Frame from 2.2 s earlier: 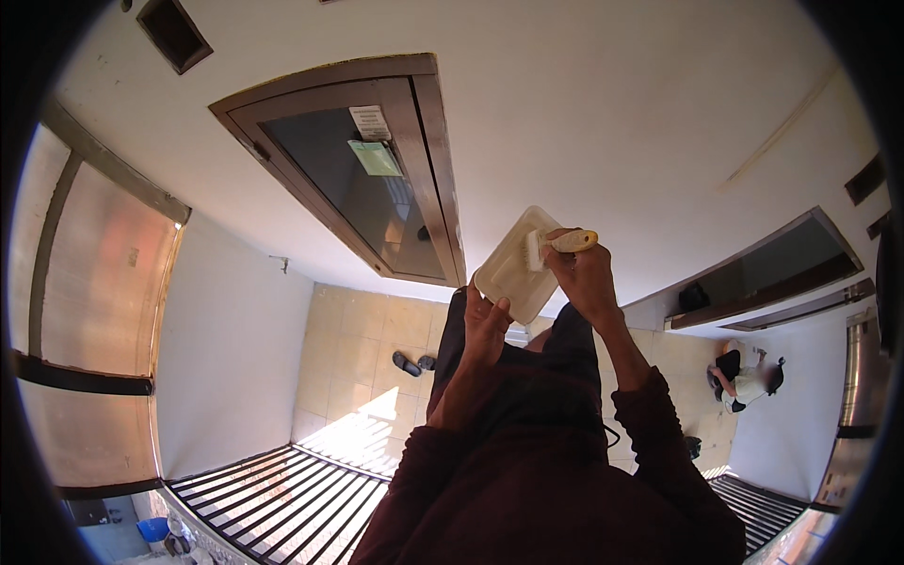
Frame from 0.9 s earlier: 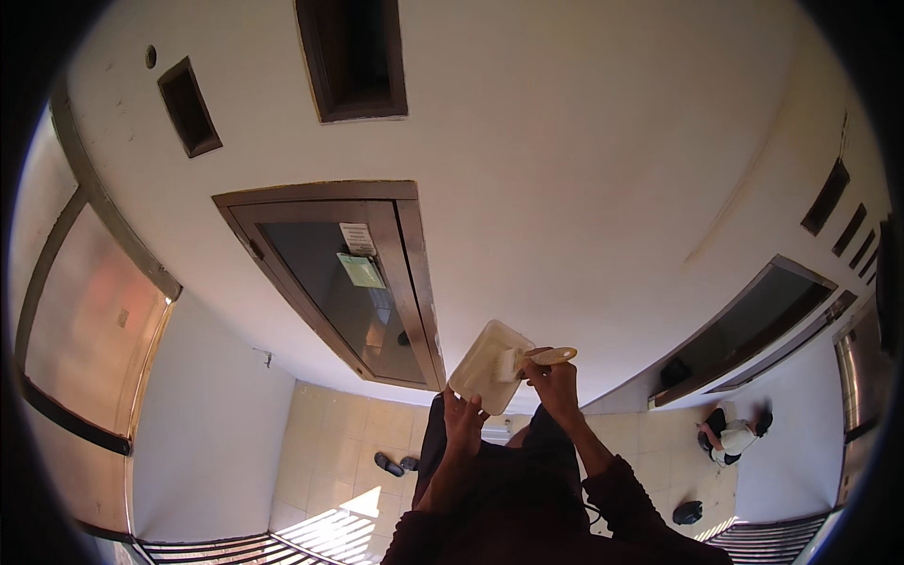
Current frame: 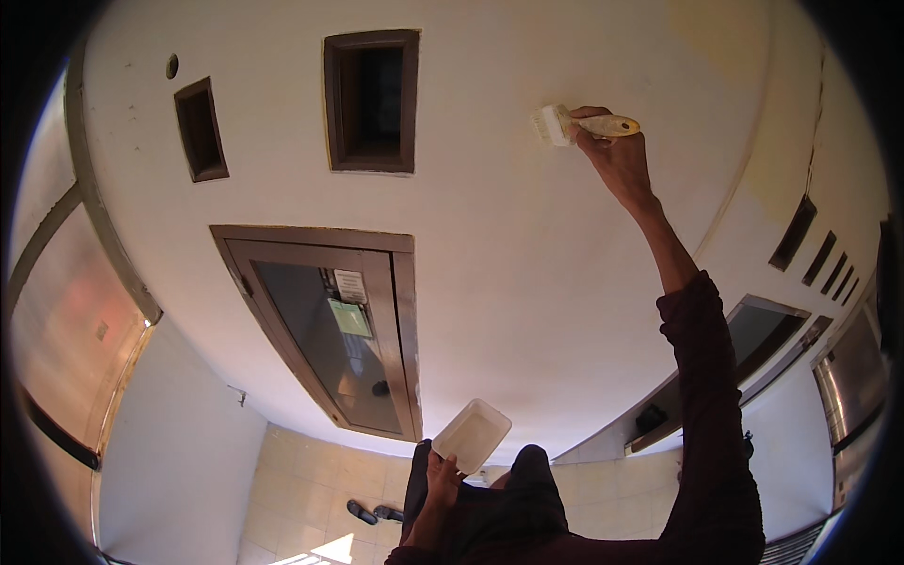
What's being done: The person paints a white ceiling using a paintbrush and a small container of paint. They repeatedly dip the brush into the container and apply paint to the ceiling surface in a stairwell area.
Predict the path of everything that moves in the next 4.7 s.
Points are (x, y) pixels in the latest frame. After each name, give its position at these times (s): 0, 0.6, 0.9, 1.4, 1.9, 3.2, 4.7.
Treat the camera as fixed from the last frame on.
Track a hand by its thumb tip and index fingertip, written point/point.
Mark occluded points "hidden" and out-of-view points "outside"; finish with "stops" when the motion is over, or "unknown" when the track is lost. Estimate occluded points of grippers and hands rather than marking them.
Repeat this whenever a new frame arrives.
paintbrush with yellow handle: (588, 126) (578, 157) (550, 214) (592, 48) (547, 151) (547, 143) (552, 198)
right hand: (573, 127)/(572, 115) (566, 162)/(570, 145) (545, 216)/(547, 202) (574, 55)/(575, 41) (535, 153)/(537, 140) (555, 153)/(538, 134) (550, 200)/(546, 186)

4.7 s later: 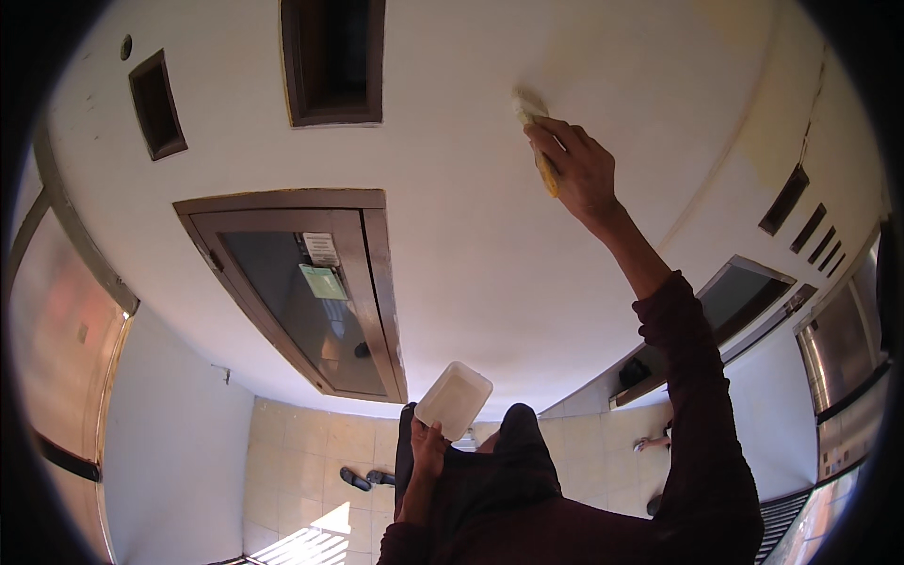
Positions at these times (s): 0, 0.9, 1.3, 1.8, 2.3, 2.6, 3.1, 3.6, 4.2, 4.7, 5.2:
paintbrush with yellow handle: (538, 144) (505, 203) (542, 138) (493, 216) (537, 172) (524, 225) (530, 214) (531, 174) (493, 220) (500, 214) (485, 174)
right hand: (537, 147)/(532, 131) (510, 212)/(499, 196) (530, 138)/(533, 121) (502, 221)/(490, 208) (536, 183)/(527, 168) (525, 229)/(520, 216) (531, 227)/(526, 214) (540, 188)/(526, 175) (501, 228)/(489, 216) (504, 224)/(496, 214) (490, 189)/(480, 177)

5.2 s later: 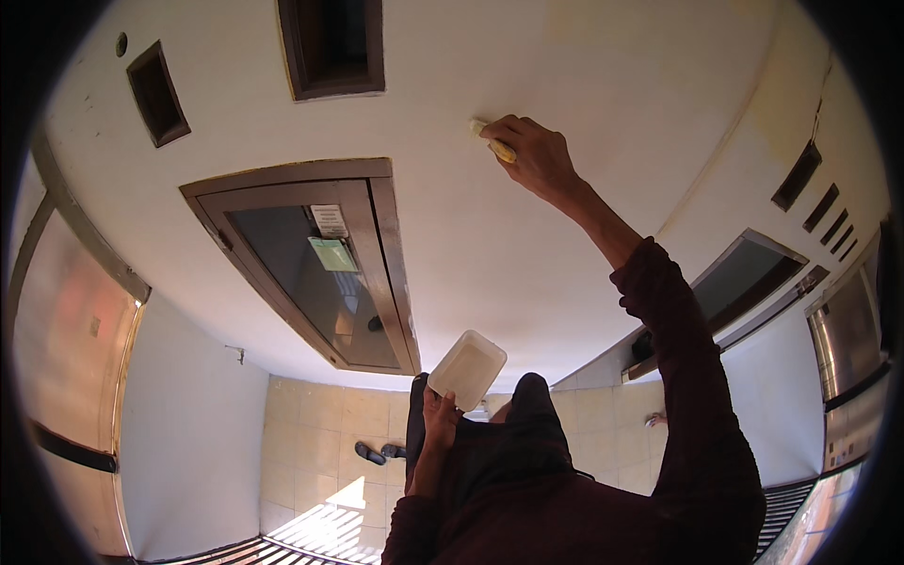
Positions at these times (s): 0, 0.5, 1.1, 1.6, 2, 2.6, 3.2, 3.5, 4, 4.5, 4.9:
paintbrush with yellow handle: (493, 140) (478, 212) (511, 155) (560, 101) (612, 253) (560, 314) (548, 327) (539, 334) (540, 337) (586, 227) (568, 181)
white rectangular paint container: (466, 370) (466, 371) (467, 372) (470, 373) (475, 363) (503, 342) (499, 342) (500, 343) (491, 343) (471, 370) (467, 380)
left hand: (451, 392)/(440, 376) (452, 392)/(441, 377) (450, 393)/(442, 377) (454, 393)/(446, 377) (456, 385)/(450, 367) (484, 367)/(475, 344) (485, 368)/(471, 345) (487, 371)/(469, 347) (476, 369)/(461, 349) (452, 390)/(444, 371) (447, 398)/(442, 381)
right hand: (499, 156)/(488, 143) (485, 221)/(472, 211) (511, 169)/(503, 157) (563, 113)/(548, 97) (606, 251)/(606, 238) (547, 318)/(548, 312) (538, 326)/(537, 322) (528, 333)/(531, 330) (533, 334)/(534, 330) (579, 235)/(580, 219) (561, 186)/(561, 171)

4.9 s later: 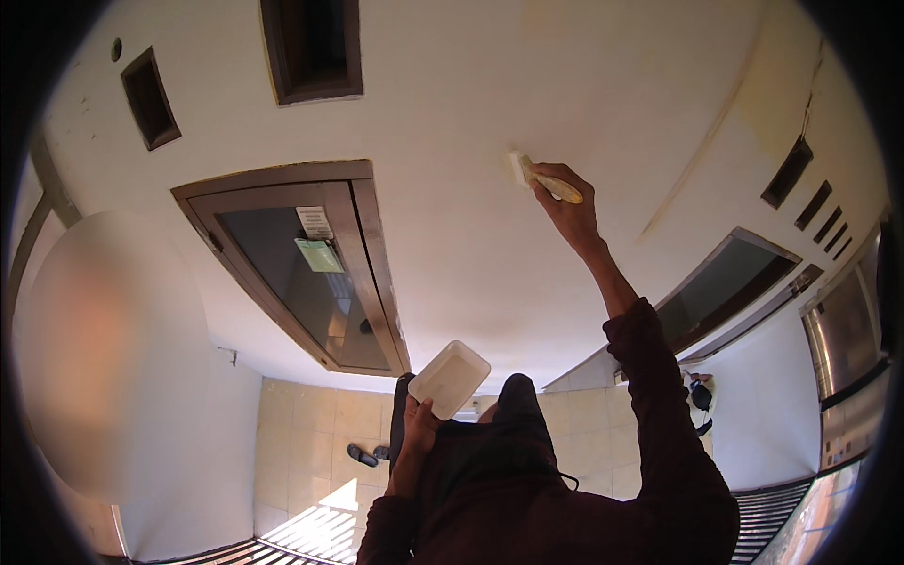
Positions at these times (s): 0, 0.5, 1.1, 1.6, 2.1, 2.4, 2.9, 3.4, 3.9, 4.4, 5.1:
paintbrush with yellow handle: (542, 178) (519, 211) (526, 169) (527, 173) (515, 221) (560, 173) (502, 215) (527, 152) (516, 197) (535, 256) (509, 308)
white rectangular paint container: (449, 380) (446, 380) (445, 380) (445, 381) (447, 380) (446, 381) (444, 381) (445, 381) (445, 380) (459, 351) (474, 340)
left hand: (430, 398)/(425, 381) (428, 399)/(423, 381) (426, 399)/(422, 383) (426, 399)/(422, 383) (428, 399)/(423, 383) (428, 400)/(422, 383) (427, 399)/(421, 381) (427, 399)/(422, 383) (426, 398)/(421, 381) (438, 377)/(429, 355) (460, 366)/(446, 346)
right hand: (536, 183)/(535, 168) (517, 218)/(516, 201) (521, 177)/(517, 157) (520, 180)/(517, 163) (515, 222)/(506, 205) (551, 178)/(549, 160) (507, 224)/(495, 212) (528, 165)/(517, 146) (527, 209)/(509, 195) (522, 260)/(522, 251) (499, 318)/(503, 313)

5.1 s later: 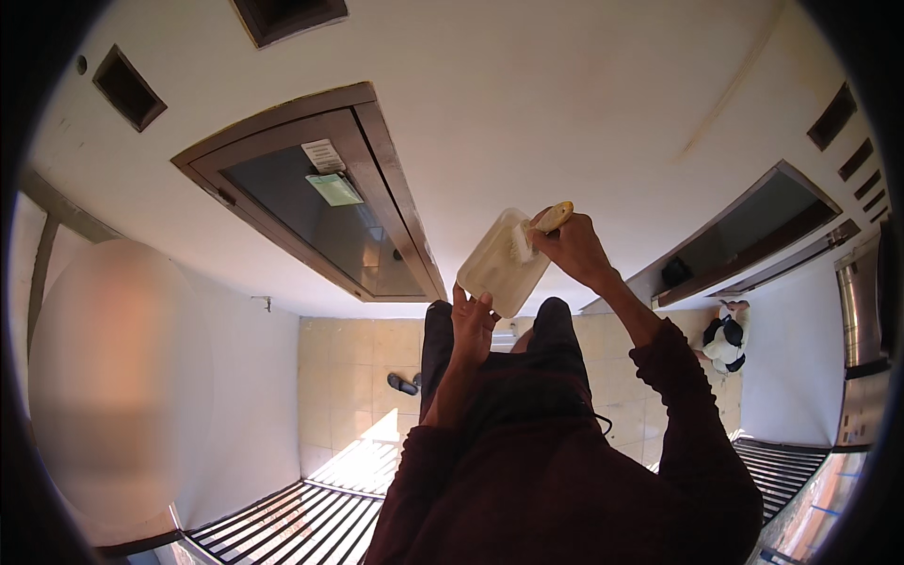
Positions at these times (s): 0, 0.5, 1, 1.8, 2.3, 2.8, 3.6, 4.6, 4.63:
paintbrush with yellow handle: (540, 229) (572, 228) (646, 148) (642, 96) (602, 136) (622, 73) (627, 116) (596, 160) (607, 156)
white rectangular paint container: (503, 264) (494, 253) (477, 295) (472, 306) stops
left hand: (488, 294)/(473, 271) (473, 283)/(464, 261) (455, 320)/(453, 296) (454, 330)/(452, 307) stops
right hand: (528, 240)/(533, 234) (580, 222)/(573, 220) (639, 150)/(643, 133) (630, 99)/(632, 80) (596, 143)/(595, 124) (613, 82)/(616, 58) (620, 124)/(622, 103) (599, 166)/(596, 149) (606, 159)/(603, 143)

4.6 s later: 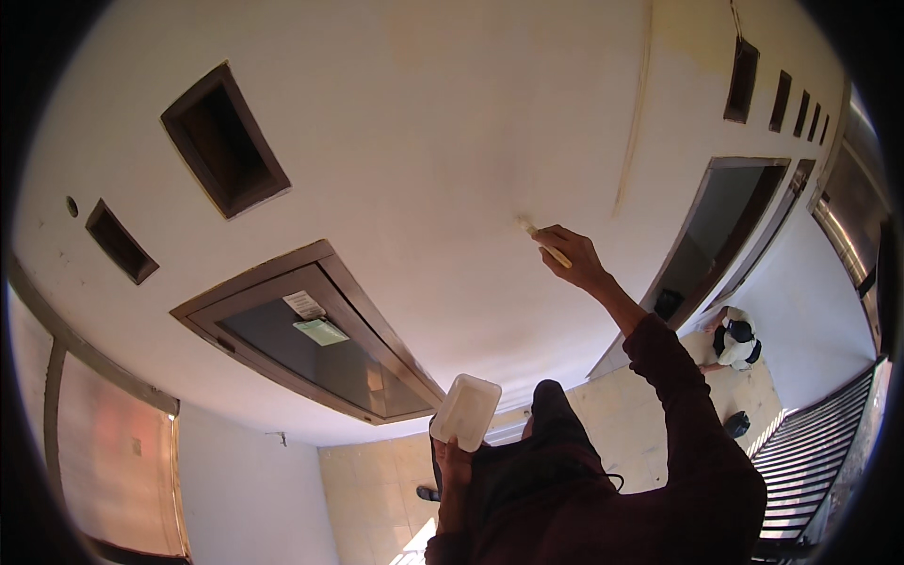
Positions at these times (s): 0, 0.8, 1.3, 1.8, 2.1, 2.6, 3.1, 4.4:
paintbrush with yellow handle: (545, 243) (573, 211) (547, 230) (562, 163) (546, 222) (547, 82) (537, 234) (519, 313)
white rectangular paint container: (466, 412) (467, 411) (467, 410) (467, 412) (468, 411) (467, 410) (469, 408) (489, 364)
left hand: (454, 433)/(446, 416) (455, 434)/(447, 416) (455, 434)/(447, 417) (456, 434)/(448, 416) (456, 433)/(448, 416) (457, 435)/(447, 417) (457, 433)/(448, 416) (475, 396)/(461, 377)
right hand: (546, 245)/(539, 232) (567, 213)/(563, 202) (549, 244)/(535, 231) (560, 170)/(548, 160) (551, 234)/(538, 223) (544, 94)/(534, 80) (543, 247)/(529, 237) (508, 323)/(511, 318)

